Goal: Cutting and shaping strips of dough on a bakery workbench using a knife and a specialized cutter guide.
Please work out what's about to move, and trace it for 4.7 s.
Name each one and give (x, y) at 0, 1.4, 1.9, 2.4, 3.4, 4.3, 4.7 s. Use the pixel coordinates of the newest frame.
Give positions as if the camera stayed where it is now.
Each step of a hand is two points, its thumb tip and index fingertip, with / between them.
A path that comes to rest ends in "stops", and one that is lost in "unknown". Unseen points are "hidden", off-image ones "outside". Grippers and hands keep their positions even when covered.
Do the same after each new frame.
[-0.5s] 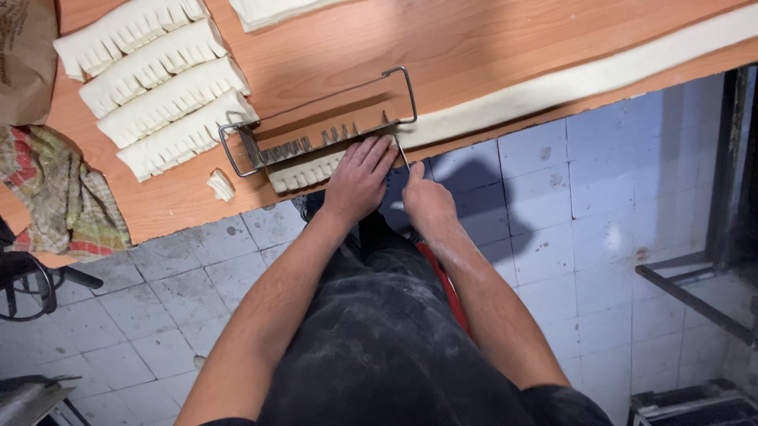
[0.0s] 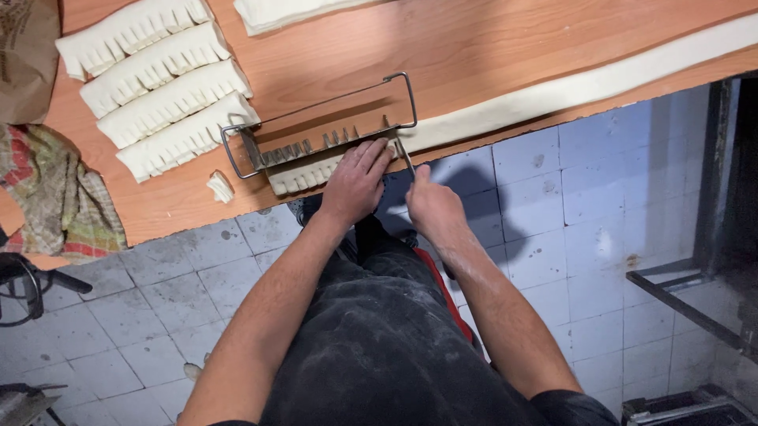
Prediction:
metal toothed cutter guide with wire frame: (320, 136) (320, 136) (315, 149) (319, 144) (317, 142) (324, 136) (356, 104)
knife: (407, 160) (404, 201) (394, 168) (396, 156) (433, 160) (430, 178) (459, 179)
left hand: (377, 182)/(390, 152) (275, 210)/(271, 203) (265, 195)/(262, 195) (271, 194)/(266, 190) (271, 193)/(263, 189) (401, 150)/(400, 133) (388, 112)/(399, 102)
right hand: (412, 185)/(423, 189) (406, 232)/(420, 231) (397, 197)/(415, 187) (409, 183)/(415, 167) (434, 191)/(446, 187) (433, 205)/(448, 197) (457, 208)/(468, 206)

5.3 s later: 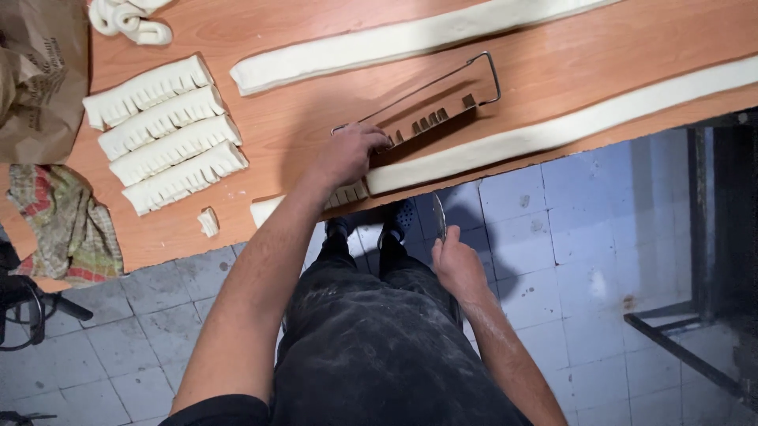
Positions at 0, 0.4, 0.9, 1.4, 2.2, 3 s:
metal toothed cutter guide with wire frame: (419, 116) (426, 125) (428, 129) (432, 133) stops
knife: (439, 218) (436, 217) (412, 207) (405, 205) (395, 200) (400, 201)
left hand: (362, 150)/(387, 140) (368, 154)/(391, 147) (370, 159)/(393, 149) (369, 153)/(380, 141) (374, 199)/(380, 183) (373, 202)/(383, 184)
right hand: (436, 241)/(447, 240) (433, 240)/(444, 239) (415, 232)/(424, 233) (407, 230)/(417, 228) (398, 228)/(409, 225) (404, 228)/(416, 220)

